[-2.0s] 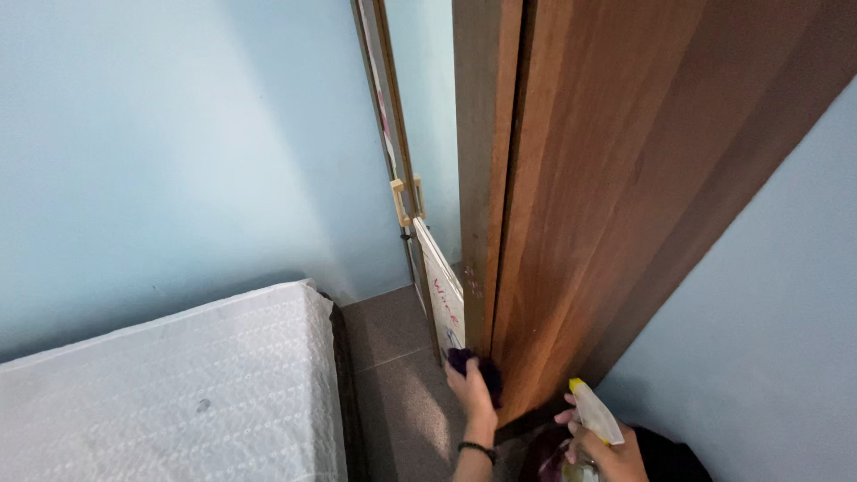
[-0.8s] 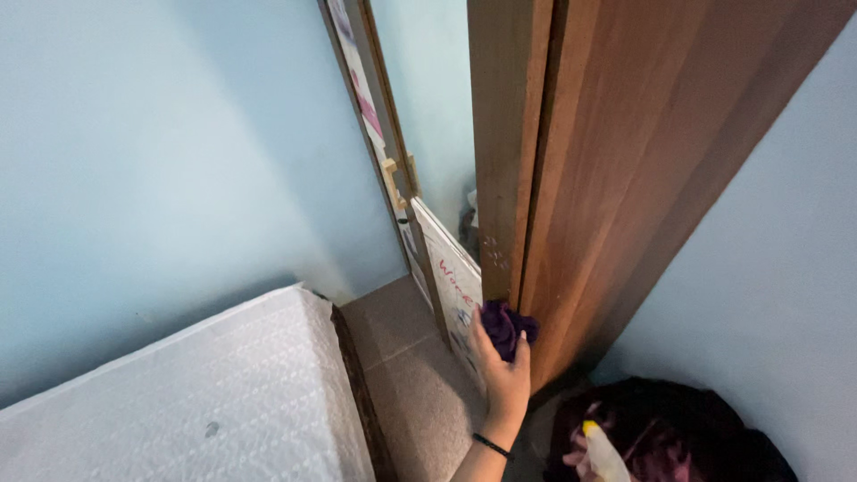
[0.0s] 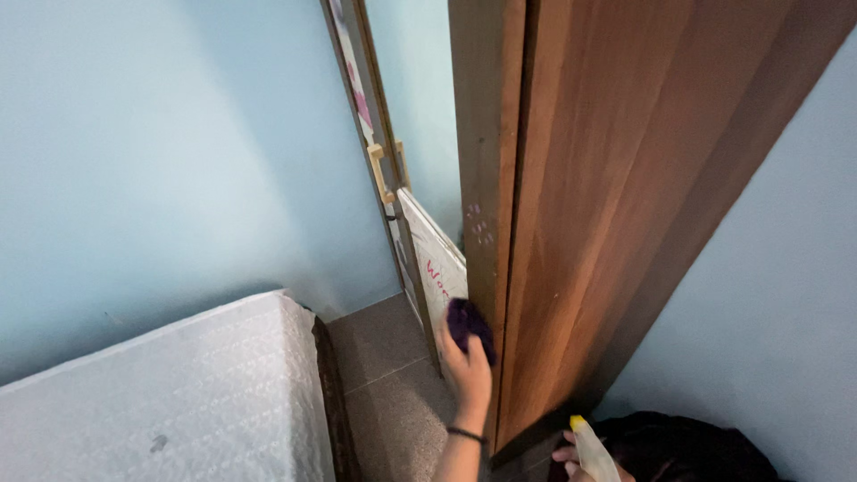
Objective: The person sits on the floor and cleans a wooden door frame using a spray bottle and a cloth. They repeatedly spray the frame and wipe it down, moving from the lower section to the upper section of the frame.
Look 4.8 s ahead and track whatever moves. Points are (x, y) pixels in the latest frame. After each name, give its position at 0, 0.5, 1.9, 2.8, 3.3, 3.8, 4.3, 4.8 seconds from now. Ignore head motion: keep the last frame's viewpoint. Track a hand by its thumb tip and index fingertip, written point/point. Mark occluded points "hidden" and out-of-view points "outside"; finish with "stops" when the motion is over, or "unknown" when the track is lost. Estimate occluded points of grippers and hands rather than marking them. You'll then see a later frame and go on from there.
dark purple cloth: (470, 327) (485, 344) (485, 406) (479, 401) (468, 388) (481, 421) (473, 403) (483, 434)
clear spray bottle with yellow nozzle: (593, 457) (577, 443) (526, 473) (517, 463) (525, 472) (522, 475) (518, 470) (515, 468)
left hand: (474, 341)/(455, 312) (485, 349)/(470, 326) (485, 408)/(478, 389) (481, 407)/(470, 387) (469, 390)/(459, 377) (481, 422)/(468, 412) (474, 407)/(463, 393) (481, 433)/(469, 422)
right hand: (578, 433)/(575, 432) (562, 447)/(564, 411) (522, 461)/(524, 429) (513, 448)/(520, 422) (521, 455)/(524, 429) (518, 458)/(520, 432) (515, 454)/(518, 431) (513, 453)/(516, 430)

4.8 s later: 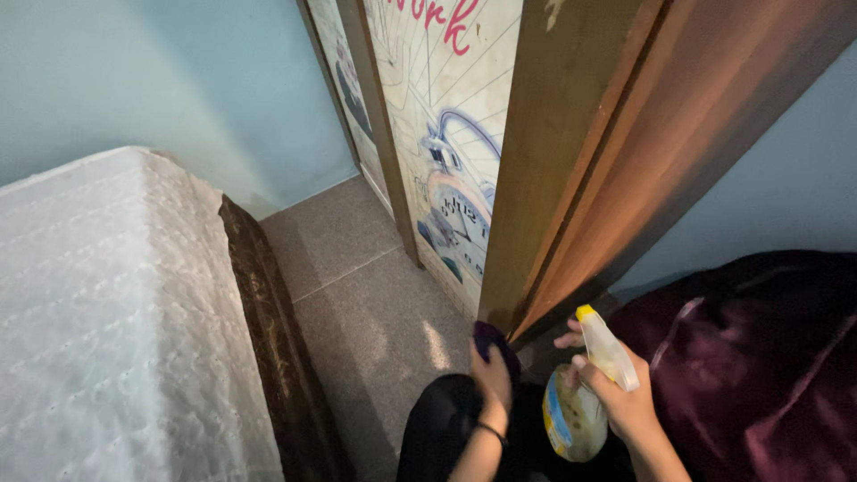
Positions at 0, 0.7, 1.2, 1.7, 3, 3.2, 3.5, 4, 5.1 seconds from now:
dark purple cloth: (494, 345) (484, 336) (503, 333) (487, 332) (472, 218) (444, 191) (432, 227) (412, 169) (403, 174)
clear spray bottle with yellow nozzle: (585, 388) (578, 375) (580, 384) (573, 381) (526, 366) (493, 342) (465, 330) (446, 307) (447, 301)
left hand: (493, 344)/(472, 332) (483, 334)/(474, 317) (502, 333)/(490, 314) (484, 326)/(480, 314) (480, 237)/(463, 190) (450, 210)/(429, 165) (438, 232)/(408, 211) (411, 188)/(406, 153) (405, 188)/(397, 157)
right hand: (578, 363)/(575, 324) (569, 358)/(565, 324) (574, 370)/(568, 334) (567, 368)/(562, 334) (517, 354)/(513, 319) (481, 332)/(481, 299) (456, 318)/(457, 294) (437, 297)/(438, 277) (440, 289)/(445, 265)

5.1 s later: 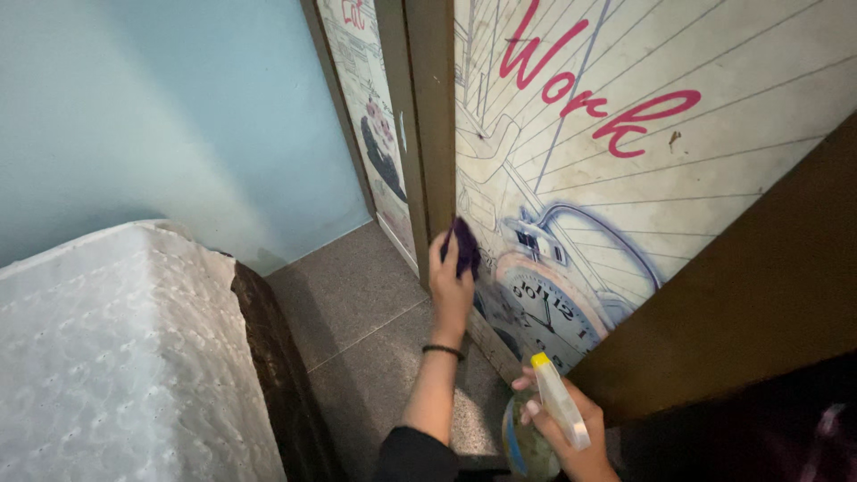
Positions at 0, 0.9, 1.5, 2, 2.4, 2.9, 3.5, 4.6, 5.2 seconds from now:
dark purple cloth: (463, 248) (487, 260) (551, 305) (560, 335) (529, 291) (582, 360) (534, 316) (541, 370) (484, 287)
clear spray bottle with yellow nozzle: (542, 422) (578, 462) outside outside outside outside outside (605, 479) (561, 445)
left hand: (465, 263)/(457, 228) (489, 277)/(479, 241) (540, 330)/(554, 289) (560, 361)/(566, 321) (529, 317)/(517, 270) (583, 382)/(567, 337) (538, 327)/(518, 284) (542, 372)/(527, 337) (483, 289)/(471, 266)
right hand: (532, 406)/(530, 369) (567, 443)/(565, 404) (581, 464)/(578, 424) (590, 473)/(588, 432) outside/(596, 439) outside/(611, 444) outside/(619, 448) (594, 456)/(591, 426) (548, 433)/(548, 404)

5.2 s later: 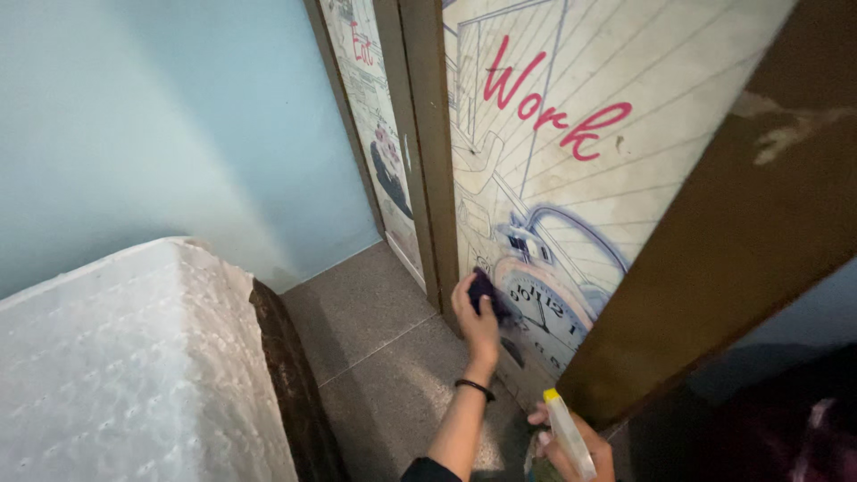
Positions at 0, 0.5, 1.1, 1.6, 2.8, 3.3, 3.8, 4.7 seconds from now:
dark purple cloth: (486, 295) (487, 270) (463, 178) (461, 194) (508, 261) (511, 333) (514, 274) (542, 345)
clear spray bottle with yellow nozzle: (561, 446) (541, 412) (520, 343) (500, 333) (630, 467) (590, 454) (580, 449) outside
left hand: (485, 297)/(473, 275) (489, 276)/(479, 253) (464, 184)/(451, 160) (462, 193)/(452, 167) (512, 266)/(498, 240) (508, 320)/(492, 302) (513, 279)/(500, 244) (550, 346)/(521, 310)
right hand: (548, 434)/(548, 407) (527, 403)/(526, 374) (505, 337)/(499, 312) (479, 331)/(477, 309) (639, 440)/(645, 404) (586, 429)/(592, 395) (573, 424)/(581, 390) (605, 468)/(602, 433)

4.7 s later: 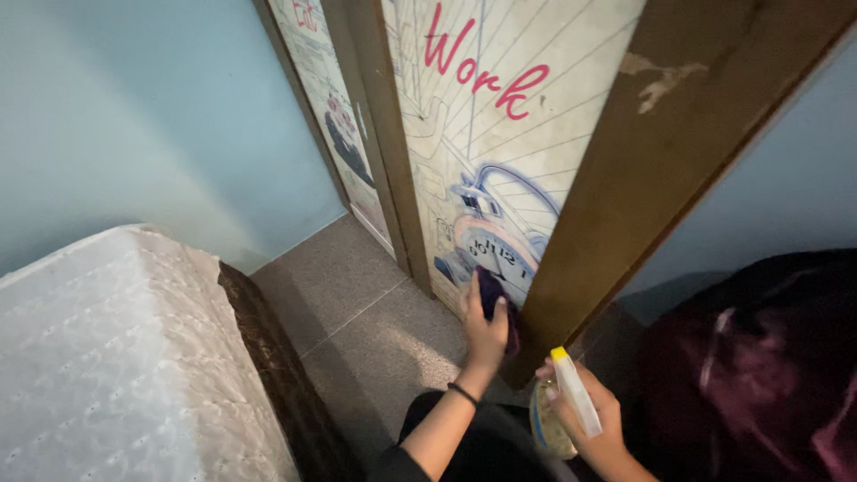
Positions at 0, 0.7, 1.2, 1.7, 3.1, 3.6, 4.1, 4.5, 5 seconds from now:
dark purple cloth: (497, 301) (495, 313) (507, 323) (454, 275) (452, 286) (447, 294) (477, 335) (492, 333) (518, 267)
clear spray bottle with yellow nozzle: (562, 407) (577, 415) (587, 421) (545, 387) (536, 382) (513, 374) (533, 378) (560, 403) (576, 400)
left hand: (503, 300)/(476, 272) (494, 306)/(473, 282) (505, 325)/(492, 296) (457, 280)/(441, 262) (450, 275)/(440, 267) (442, 282)/(434, 277) (471, 323)/(467, 324) (491, 321)/(477, 308) (524, 266)/(502, 239)
right hand: (553, 395)/(549, 367) (573, 400)/(574, 370) (583, 412)/(582, 378) (535, 379)/(538, 352) (525, 374)/(529, 349) (501, 362)/(504, 344) (524, 373)/(522, 352) (549, 393)/(546, 371) (564, 388)/(563, 357)

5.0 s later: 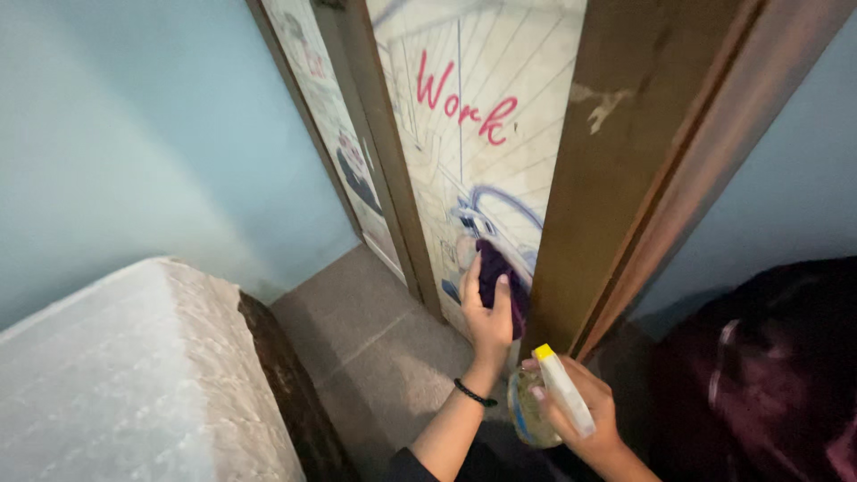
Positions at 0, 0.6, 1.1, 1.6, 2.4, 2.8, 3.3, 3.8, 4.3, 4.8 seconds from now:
dark purple cloth: (498, 280) (569, 131) outside (427, 43) outside outside (462, 29) (418, 96) (470, 121) outside
clear spray bottle with yellow nozzle: (548, 399) (656, 365) (652, 351) (608, 300) (607, 247) (527, 212) (566, 224) (570, 221) (578, 236) (613, 212)
left hand: (503, 278)/(483, 255) (573, 159)/(562, 97) (603, 56)/outside (429, 50)/outside (490, 33)/outside (382, 35)/outside (464, 65)/outside (417, 98)/(395, 58) (478, 136)/(460, 88) (578, 7)/outside
right hand: (537, 389)/(536, 360) (645, 324)/(641, 272) (648, 279)/(639, 212) (599, 221)/(588, 166) (615, 159)/(601, 101) (514, 136)/(509, 88) (566, 152)/(559, 103) (568, 158)/(559, 115) (583, 173)/(573, 121) (625, 139)/(618, 74)

